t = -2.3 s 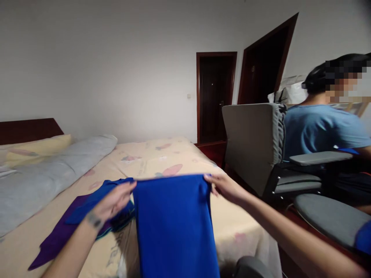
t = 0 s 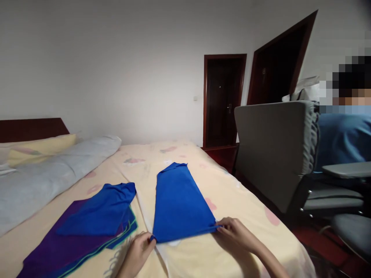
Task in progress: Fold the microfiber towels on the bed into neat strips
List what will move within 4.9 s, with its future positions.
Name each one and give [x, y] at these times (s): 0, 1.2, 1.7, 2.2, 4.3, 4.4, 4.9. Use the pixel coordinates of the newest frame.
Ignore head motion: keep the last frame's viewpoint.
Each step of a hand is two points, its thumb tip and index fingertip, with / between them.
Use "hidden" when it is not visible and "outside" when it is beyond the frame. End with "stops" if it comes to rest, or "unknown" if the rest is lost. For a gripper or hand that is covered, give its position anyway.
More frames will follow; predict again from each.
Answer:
left hand: [155, 241]/[156, 246] [157, 245]/[156, 241] [163, 257]/[167, 250] [156, 243]/[158, 240] unknown
right hand: [218, 227]/[213, 228] [219, 236]/[226, 244] [215, 244]/[211, 239] [219, 231]/[213, 230] [218, 237]/[209, 229] [217, 238]/[210, 228] [222, 234]/[211, 228]

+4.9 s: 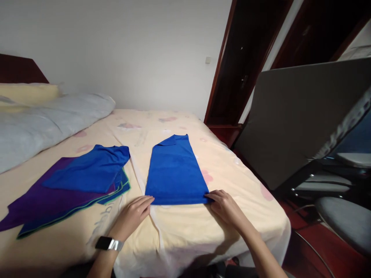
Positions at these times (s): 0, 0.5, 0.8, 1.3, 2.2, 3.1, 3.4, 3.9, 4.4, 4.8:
left hand: [148, 206]/[156, 200] [148, 189]/[147, 181] [146, 190]/[147, 185] [152, 206]/[158, 199] [156, 213]/[165, 200] [149, 213]/[159, 203] [143, 213]/[155, 204] [149, 186]/[147, 180] [151, 188]/[147, 191] [150, 187]/[145, 188]
right hand: [215, 202]/[204, 196] [205, 185]/[205, 181] [207, 184]/[205, 183] [202, 196]/[199, 194] [208, 208]/[199, 197] [208, 207]/[201, 194] [208, 205]/[200, 197] [206, 181]/[206, 177] [206, 184]/[206, 188] [206, 182]/[207, 180]

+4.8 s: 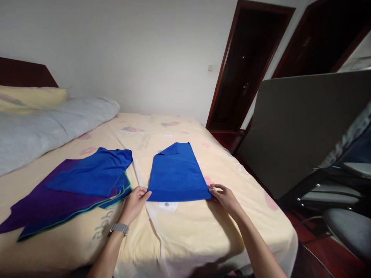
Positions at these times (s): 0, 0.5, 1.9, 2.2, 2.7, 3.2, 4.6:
blue microfiber towel: [178, 175] [179, 187] [179, 187] [179, 185] [178, 187] [178, 187] [178, 180]
left hand: [152, 191]/[147, 192] [147, 208]/[146, 208] [163, 221]/[173, 211] [168, 221]/[176, 211] [144, 223]/[163, 216] [151, 223]/[156, 211] unknown
right hand: [209, 188]/[210, 186] [216, 205]/[216, 202] [192, 218]/[184, 204] [180, 221]/[173, 207] [211, 218]/[201, 206] [214, 217]/[200, 208] [212, 194]/[213, 193]

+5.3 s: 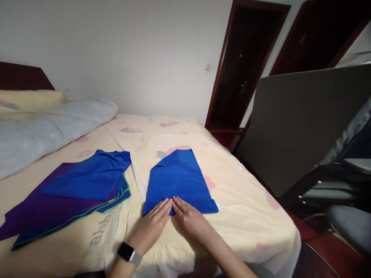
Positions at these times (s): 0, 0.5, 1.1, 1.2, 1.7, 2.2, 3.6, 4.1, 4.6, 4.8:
blue microfiber towel: [177, 185] [177, 186] [178, 185] [178, 185] [178, 186] [177, 186] [177, 177] [179, 183] [180, 194] [180, 192]
left hand: [168, 217]/[177, 205] [141, 220]/[154, 208] [166, 217]/[173, 203] [160, 217]/[169, 204] [161, 214]/[169, 201] [146, 218]/[161, 206] unknown
right hand: [176, 216]/[170, 203] [212, 214]/[203, 200] [185, 215]/[178, 202] [192, 215]/[184, 201] [196, 212]/[189, 198] [205, 213]/[197, 200] [208, 186]/[207, 189] [214, 192]/[216, 194] [197, 210]/[190, 200] [178, 222]/[172, 208]

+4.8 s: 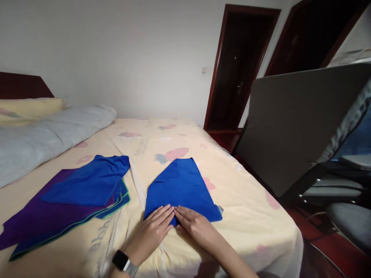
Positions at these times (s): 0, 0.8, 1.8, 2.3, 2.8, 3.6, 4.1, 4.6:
blue microfiber towel: [179, 195] [179, 196] [179, 191] [178, 185] [179, 186] [182, 203] [178, 200] [179, 197]
left hand: [170, 227]/[179, 212] [157, 229]/[164, 215] [152, 215]/[158, 206] [150, 199]/[148, 196] unknown
right hand: [178, 226]/[172, 212] [207, 223]/[199, 204] [212, 208]/[205, 200] [209, 190]/[208, 188] [209, 187]/[208, 186] [207, 198]/[205, 199] [206, 199]/[203, 201] [203, 207]/[199, 205]

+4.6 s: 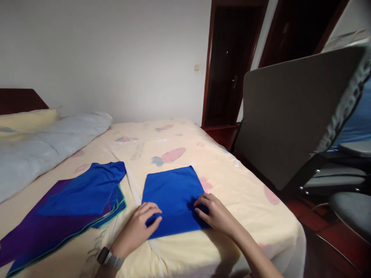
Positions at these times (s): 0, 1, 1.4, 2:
blue microfiber towel: [173, 202] [171, 192] [172, 193] [172, 206]
left hand: [158, 216]/[162, 213] [143, 206]/[141, 200] [143, 206]/[141, 200] [141, 236]/[141, 233]
right hand: [198, 210]/[194, 208] [205, 196]/[205, 190] [204, 197]/[203, 189] [215, 223]/[207, 220]

